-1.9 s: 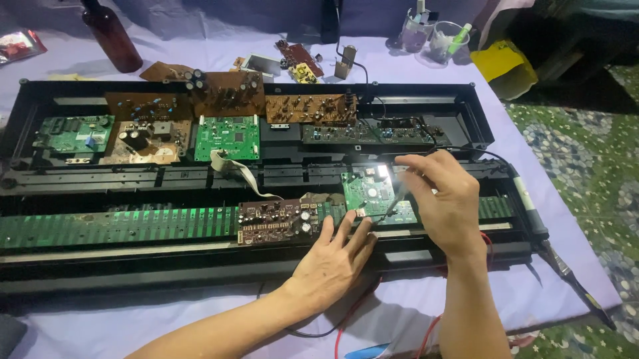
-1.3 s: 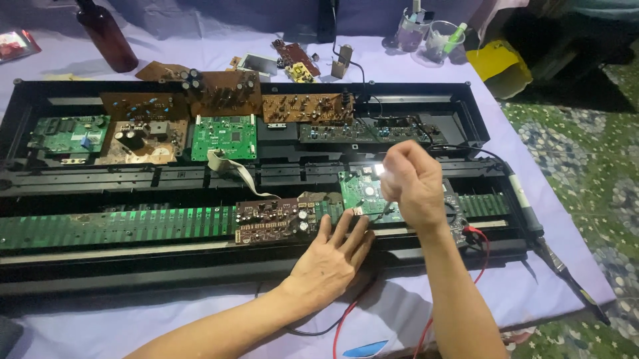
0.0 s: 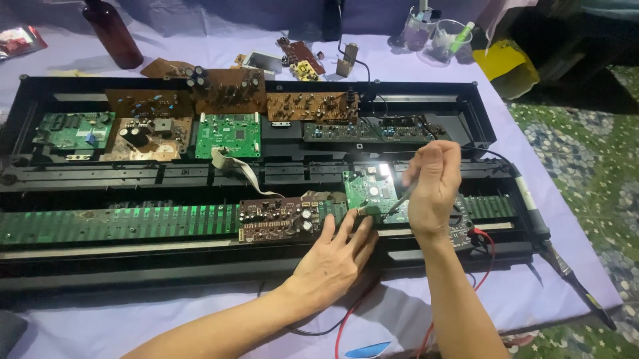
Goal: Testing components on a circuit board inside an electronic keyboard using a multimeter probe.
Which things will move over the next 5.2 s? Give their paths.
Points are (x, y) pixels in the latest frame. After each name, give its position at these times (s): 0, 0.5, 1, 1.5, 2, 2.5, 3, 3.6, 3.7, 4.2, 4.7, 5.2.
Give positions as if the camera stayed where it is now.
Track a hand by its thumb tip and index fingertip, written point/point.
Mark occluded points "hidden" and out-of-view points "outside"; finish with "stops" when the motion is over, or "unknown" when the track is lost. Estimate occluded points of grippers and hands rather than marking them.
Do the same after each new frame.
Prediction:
slim screwdriver-like probe tool: (404, 196) (395, 205) (405, 191) (402, 197) (404, 193) (406, 192) (408, 194) (407, 197) (404, 196) stops
right hand: (435, 148)/(420, 152) (416, 155)/(405, 166) (417, 163)/(422, 145) (414, 164)/(409, 157) (405, 166)/(403, 158) (417, 170)/(409, 156) (427, 184)/(411, 162) (420, 189)/(402, 164) (407, 182)/(405, 160) (408, 181)/(401, 157) (411, 190)/(395, 164) (410, 179)/(393, 166)

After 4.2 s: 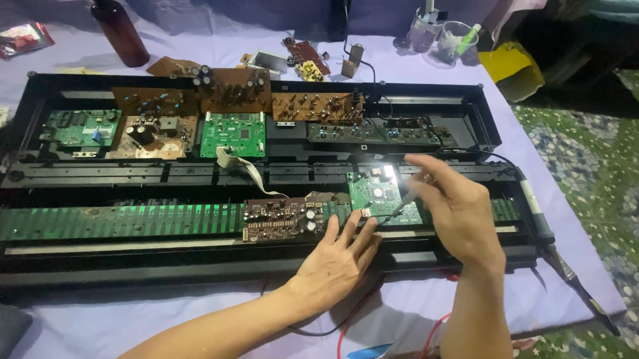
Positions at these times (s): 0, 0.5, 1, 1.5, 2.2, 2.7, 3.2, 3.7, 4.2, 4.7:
right hand: (414, 183)/(407, 159) (417, 192)/(400, 166) (416, 181)/(399, 168) (417, 173)/(415, 157) (425, 178)/(407, 165) (414, 170)/(410, 166) (408, 177)/(408, 179) (418, 187)/(405, 174) (412, 181)/(403, 167) (423, 189)/(418, 180)

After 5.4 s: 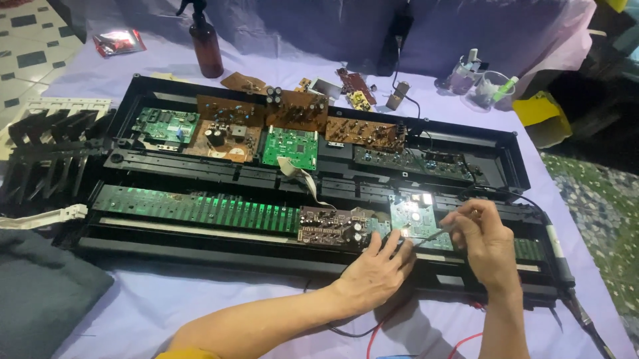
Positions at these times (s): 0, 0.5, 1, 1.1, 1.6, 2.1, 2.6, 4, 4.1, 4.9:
right hand: (460, 217)/(458, 215) (457, 226)/(454, 225) (463, 218)/(464, 218) (469, 213)/(470, 216) (466, 223)/(465, 223) (463, 217)/(466, 216) (464, 223)/(460, 214) (452, 233)/(450, 230) (454, 229)/(453, 227) (461, 218)/(463, 218)

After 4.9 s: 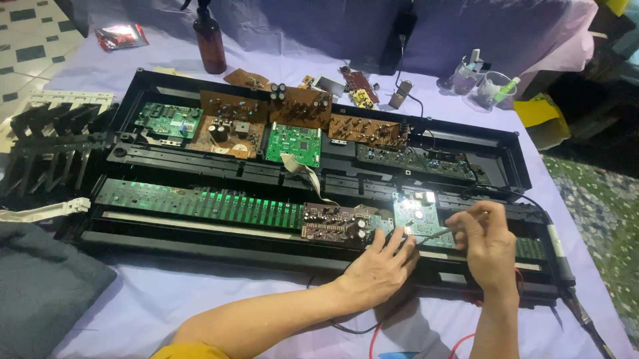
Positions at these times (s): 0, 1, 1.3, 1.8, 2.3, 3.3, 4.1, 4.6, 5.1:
left hand: (405, 266)/(415, 248) (401, 266)/(402, 256) (403, 267)/(411, 251) (403, 268)/(415, 247) (404, 267)/(411, 250) (405, 270)/(419, 249) (405, 267)/(417, 248) (406, 267)/(415, 250) (401, 270)/(411, 253)
right hand: (465, 216)/(467, 216) (474, 220)/(487, 209) (477, 230)/(472, 216) (468, 224)/(469, 213) (471, 220)/(475, 212) (467, 184)/(458, 190) (470, 195)/(466, 195) (472, 194)/(467, 191) (473, 194)/(470, 188)

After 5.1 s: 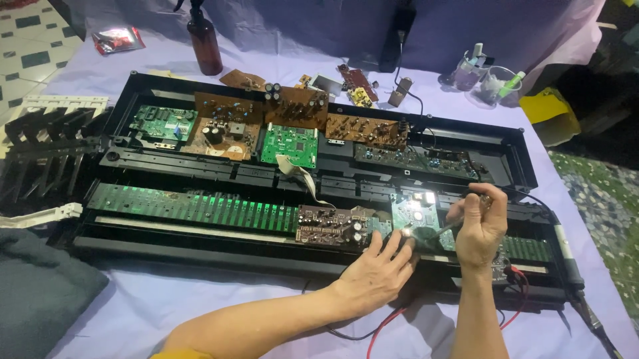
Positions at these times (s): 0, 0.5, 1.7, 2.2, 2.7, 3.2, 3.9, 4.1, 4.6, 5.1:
slim screwdriver-like probe tool: (453, 221) (457, 221) (453, 222) (457, 227) (452, 228) (455, 229) (438, 239) (439, 238) (463, 235) (442, 238)
right hand: (473, 194)/(470, 188) (474, 195)/(473, 186) (468, 202)/(467, 187) (481, 203)/(466, 208) (475, 203)/(465, 208) (484, 205)/(462, 212) (476, 207)/(476, 236) (475, 216)/(473, 244) (503, 213)/(492, 213) (490, 202)/(468, 231)

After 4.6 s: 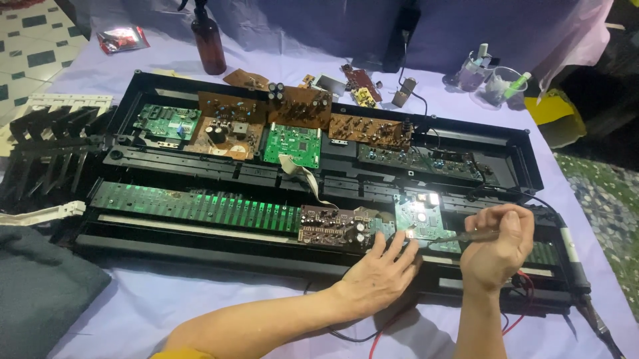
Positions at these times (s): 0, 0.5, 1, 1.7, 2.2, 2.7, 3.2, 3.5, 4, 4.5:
slim screwdriver-like probe tool: (467, 236) (445, 240) (463, 238) (455, 239) (457, 234) (457, 234) (458, 233) (454, 227) stops
right hand: (508, 215)/(497, 215) (495, 203)/(472, 232) (510, 209)/(482, 221) (520, 206)/(493, 223) (515, 204)/(485, 209) (513, 199)/(475, 208) (481, 211)/(469, 204) (471, 209)/(467, 203) (473, 205)/(475, 196) (477, 207)/(475, 197)

